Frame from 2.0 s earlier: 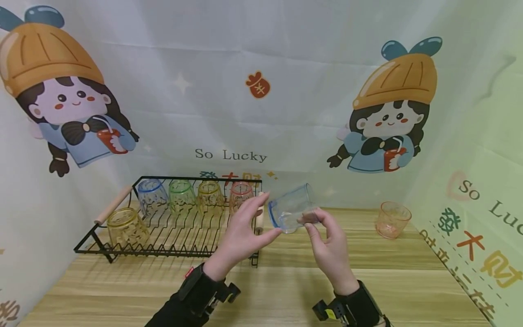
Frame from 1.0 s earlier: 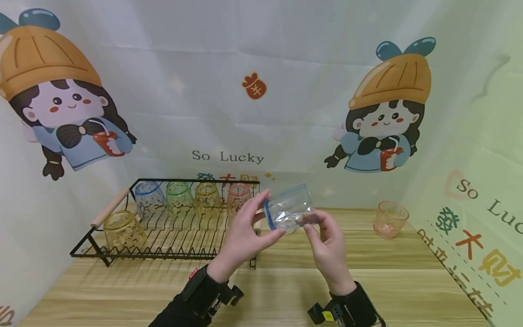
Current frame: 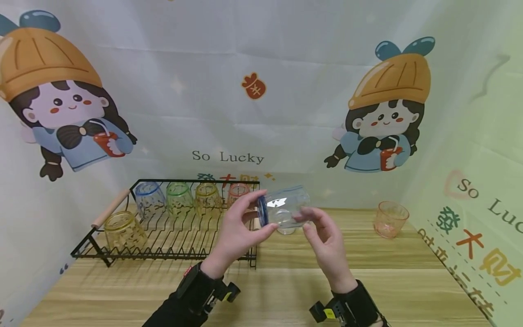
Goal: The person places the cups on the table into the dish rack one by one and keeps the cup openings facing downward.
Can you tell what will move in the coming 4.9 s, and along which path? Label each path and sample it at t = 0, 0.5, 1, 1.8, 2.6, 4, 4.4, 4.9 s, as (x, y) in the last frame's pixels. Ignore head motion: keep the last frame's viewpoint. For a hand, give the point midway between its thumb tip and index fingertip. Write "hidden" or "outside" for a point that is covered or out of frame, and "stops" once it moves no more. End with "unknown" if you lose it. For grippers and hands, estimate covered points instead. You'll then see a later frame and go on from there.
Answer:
blue glass cup: (284, 207) (271, 209) (260, 211) (243, 216) (224, 219) (188, 218) (182, 219) (176, 220)
left hand: (265, 206) (252, 206) (242, 208) (228, 210) (213, 211) (182, 206) (178, 208) (172, 206)
right hand: (294, 213) (299, 214) (309, 217) (323, 220) (333, 226) (349, 230) stops

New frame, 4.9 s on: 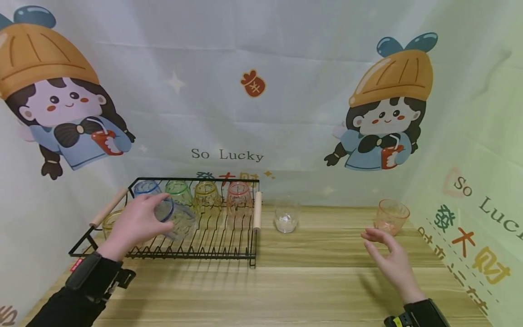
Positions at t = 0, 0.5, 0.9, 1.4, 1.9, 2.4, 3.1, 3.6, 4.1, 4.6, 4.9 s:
blue glass cup: (175, 219) (169, 224) (166, 228) (164, 230) stops
left hand: (171, 205) (167, 210) (167, 213) (169, 215) (168, 216) (169, 210) (173, 203) (176, 205) (189, 207) (202, 212) (209, 215)
right hand: (351, 231) (353, 231) (353, 231) (357, 221) (358, 216) (358, 215) (361, 212) (366, 213) (368, 214) stops

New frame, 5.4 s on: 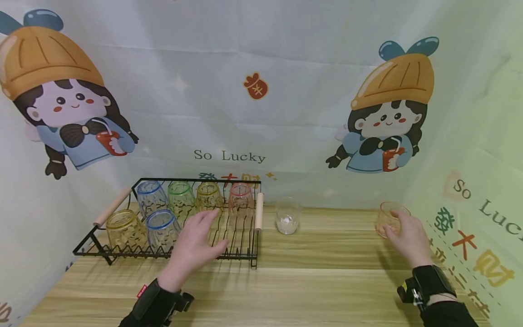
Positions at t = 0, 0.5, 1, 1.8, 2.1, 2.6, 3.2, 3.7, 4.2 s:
pink glass cup: (392, 220) (392, 220) (392, 220) (392, 220) (392, 220) (393, 221) (380, 215) (363, 213) (346, 209)
left hand: (220, 221) (231, 221) (240, 222) (245, 220) (246, 219) (251, 219) (251, 218) (254, 218) (256, 216)
right hand: (373, 215) (372, 214) (369, 214) (367, 215) (366, 216) (376, 220) (370, 215) (356, 217) (342, 216)

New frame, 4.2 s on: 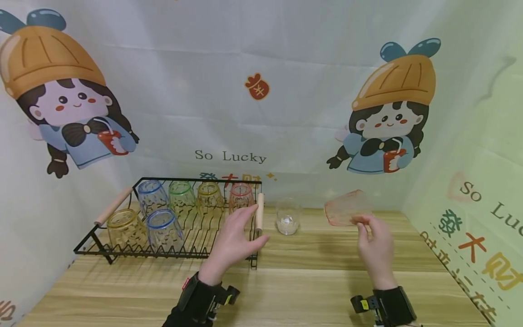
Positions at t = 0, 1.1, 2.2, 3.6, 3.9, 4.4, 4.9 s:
pink glass cup: (347, 209) (312, 203) (296, 208) (278, 210) (271, 212) (260, 211) (250, 211)
left hand: (257, 216) (263, 211) (270, 207) (261, 204) (256, 205) (245, 204) (236, 204)
right hand: (343, 216) (313, 214) (303, 218) (301, 215) (303, 215) (305, 214) (309, 214)

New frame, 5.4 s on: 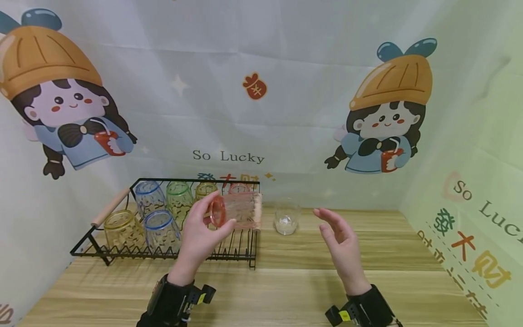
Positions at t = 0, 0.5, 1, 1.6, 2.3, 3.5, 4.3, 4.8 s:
pink glass cup: (236, 211) (226, 210) (219, 210) (212, 214) (205, 224) (199, 229) stops
left hand: (224, 202) (217, 202) (211, 200) (205, 202) (203, 208) (201, 215) (201, 216) (201, 209)
right hand: (310, 214) (314, 218) (318, 220) (318, 223) (319, 226) (310, 222) (304, 215) (301, 213)

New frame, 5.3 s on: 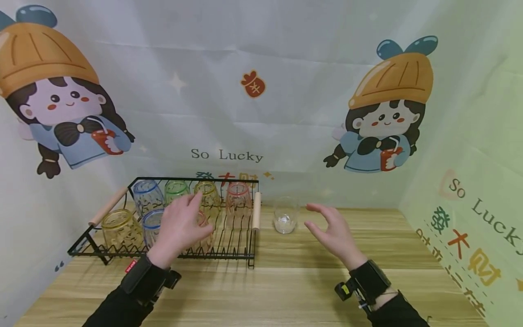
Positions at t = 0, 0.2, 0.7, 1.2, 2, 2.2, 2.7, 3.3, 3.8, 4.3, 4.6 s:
left hand: (205, 203) (208, 204) (214, 208) (220, 214) (230, 219) (232, 222) (237, 223) (244, 223) (246, 220) (250, 216) (251, 215)
right hand: (297, 211) (296, 211) (293, 212) (290, 213) (283, 213) (281, 214) (278, 215) (277, 213) (280, 216) (285, 217) (288, 217)

